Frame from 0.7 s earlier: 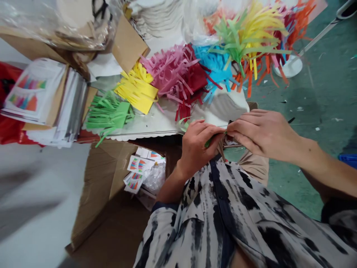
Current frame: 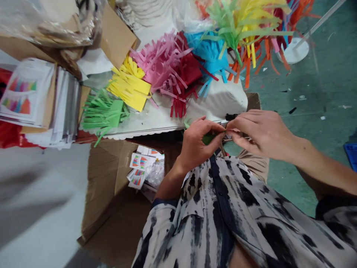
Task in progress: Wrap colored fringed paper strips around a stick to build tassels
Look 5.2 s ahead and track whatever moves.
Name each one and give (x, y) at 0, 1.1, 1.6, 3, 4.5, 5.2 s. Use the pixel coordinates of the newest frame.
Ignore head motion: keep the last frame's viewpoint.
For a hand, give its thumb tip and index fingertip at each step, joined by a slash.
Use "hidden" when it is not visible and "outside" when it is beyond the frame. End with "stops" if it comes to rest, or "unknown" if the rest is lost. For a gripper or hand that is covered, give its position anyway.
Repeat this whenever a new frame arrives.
light green paper tassel: (204, 137) (210, 135) (194, 125) outside hidden hidden
left hand: (224, 133)/(224, 133) (226, 132)/(227, 129) (229, 127)/(230, 126) (191, 108)/(193, 115) (158, 171)/(159, 174) (168, 191)/(164, 180)
right hand: (228, 133)/(227, 135) (234, 133)/(232, 133) (235, 124)/(235, 129) outside unknown

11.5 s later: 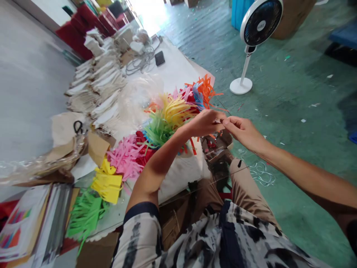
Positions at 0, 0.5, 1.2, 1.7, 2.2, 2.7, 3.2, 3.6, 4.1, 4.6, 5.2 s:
white string with stiff tip: (245, 153) (243, 138) (241, 151) (267, 189) (266, 214) (260, 208) (256, 205) (252, 207) (249, 199) (249, 200) (249, 203)
orange paper tassel: (206, 88) (206, 85) (198, 78) (209, 130) (227, 178) (226, 177) (220, 183) (215, 184) (212, 182) (212, 183) (211, 186)
left hand: (222, 123)/(220, 128) (215, 105)/(210, 110) (198, 53)/(191, 62) (204, 112)/(203, 110) (233, 165)/(230, 174) (233, 166)/(224, 157) (229, 168)/(220, 160) (216, 169)/(214, 166) (214, 170)/(212, 165) (218, 176)/(211, 165) (212, 171)/(208, 165)

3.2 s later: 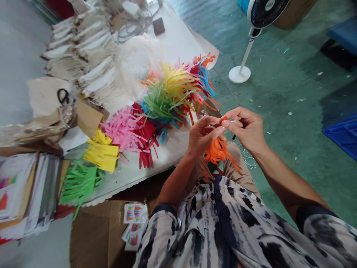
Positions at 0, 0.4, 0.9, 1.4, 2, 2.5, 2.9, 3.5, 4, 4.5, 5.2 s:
white string with stiff tip: (247, 156) (244, 158) (241, 157) (241, 157) (241, 157) (240, 161) (241, 161) (244, 152) (247, 144) (249, 149) (249, 152)
orange paper tassel: (216, 147) (211, 148) (207, 148) (207, 149) (206, 151) (207, 149) (208, 151) (209, 134) (214, 117) (209, 116) (209, 121)
blue paper tassel: (204, 77) (204, 77) (204, 77) (204, 77) (204, 77) (204, 77) (204, 77) (204, 77) (204, 77) (203, 81) (152, 13)
left hand: (227, 129)/(219, 125) (216, 128)/(213, 130) (214, 130)/(210, 131) (217, 136)/(210, 130) (212, 131)/(207, 132) (212, 130)/(207, 131) (219, 136)/(204, 131) (211, 112)/(211, 110) (221, 83)/(213, 89) (201, 74)/(204, 76) outside
right hand: (219, 121)/(222, 121) (213, 127)/(216, 126) (214, 126)/(215, 125) (212, 123)/(215, 125) (216, 119)/(214, 119) (218, 125)/(218, 112) (216, 122)/(211, 124) (213, 118)/(216, 121) (228, 89)/(229, 94) (206, 83)/(212, 87) (203, 93)/(204, 95)

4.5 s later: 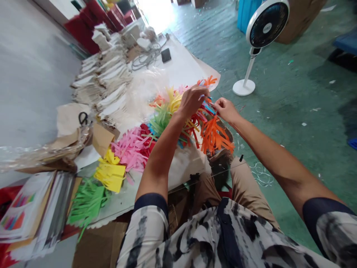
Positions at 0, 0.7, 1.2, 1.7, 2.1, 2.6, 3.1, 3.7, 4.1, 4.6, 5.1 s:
white string with stiff tip: (259, 171) (260, 176) (259, 187) (255, 183) (253, 184) (251, 183) (251, 182) (251, 180) (250, 180) stops
orange paper tassel: (214, 134) (214, 140) (225, 154) (230, 157) (227, 158) (226, 157) (226, 157) (226, 155) (223, 154) (223, 153) (226, 154)
blue paper tassel: (207, 103) (158, 59) (211, 144) (212, 151) (211, 153) (209, 152) (208, 149) (208, 148) (208, 151) (207, 145) (213, 153)
left hand: (204, 96)/(208, 98) (129, 28)/(130, 37) (220, 131)/(219, 131) (219, 138)/(213, 144) (216, 140)/(209, 148) (214, 137)/(211, 135) (209, 135)/(206, 135) (210, 136)/(207, 135) (215, 139)/(212, 141) (212, 140)/(215, 137) (223, 143)/(218, 143)
right hand: (209, 103)/(216, 107) (207, 114)/(208, 116) (223, 129)/(225, 131) (216, 136)/(217, 138) (212, 139)/(212, 140) (213, 135)/(213, 137) (214, 136)/(214, 138) (215, 133)/(218, 137) (216, 135)/(213, 130) (217, 136)/(217, 137) (223, 123)/(224, 128)

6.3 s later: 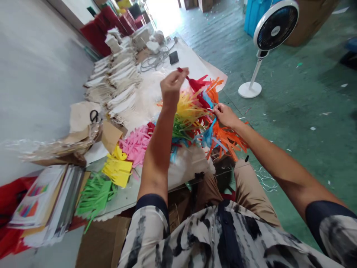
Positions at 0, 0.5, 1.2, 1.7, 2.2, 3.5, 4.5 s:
white string with stiff tip: (265, 178) (265, 183) (257, 146) (256, 144) (255, 144) (256, 179) (262, 178)
orange paper tassel: (226, 138) (228, 140) (227, 156) (226, 162) (225, 161) (224, 159) (232, 156)
blue paper tassel: (209, 135) (210, 136) (213, 152) (210, 154) (211, 160) hidden (215, 152)
red paper tassel: (196, 84) (154, 101) (212, 140) (211, 139) (217, 139) (193, 140) (206, 140)
left hand: (187, 73)/(185, 73) (175, 81)/(174, 64) (223, 134)/(216, 133) (212, 124)/(213, 128) (219, 131)/(220, 134) (223, 138)/(225, 136) (205, 114)/(205, 117)
right hand: (212, 110)/(215, 113) (218, 108)/(221, 113) (225, 119)/(224, 125) (221, 125)/(224, 130) (224, 126)/(223, 123) (220, 125)/(224, 131) (230, 116)/(232, 121)

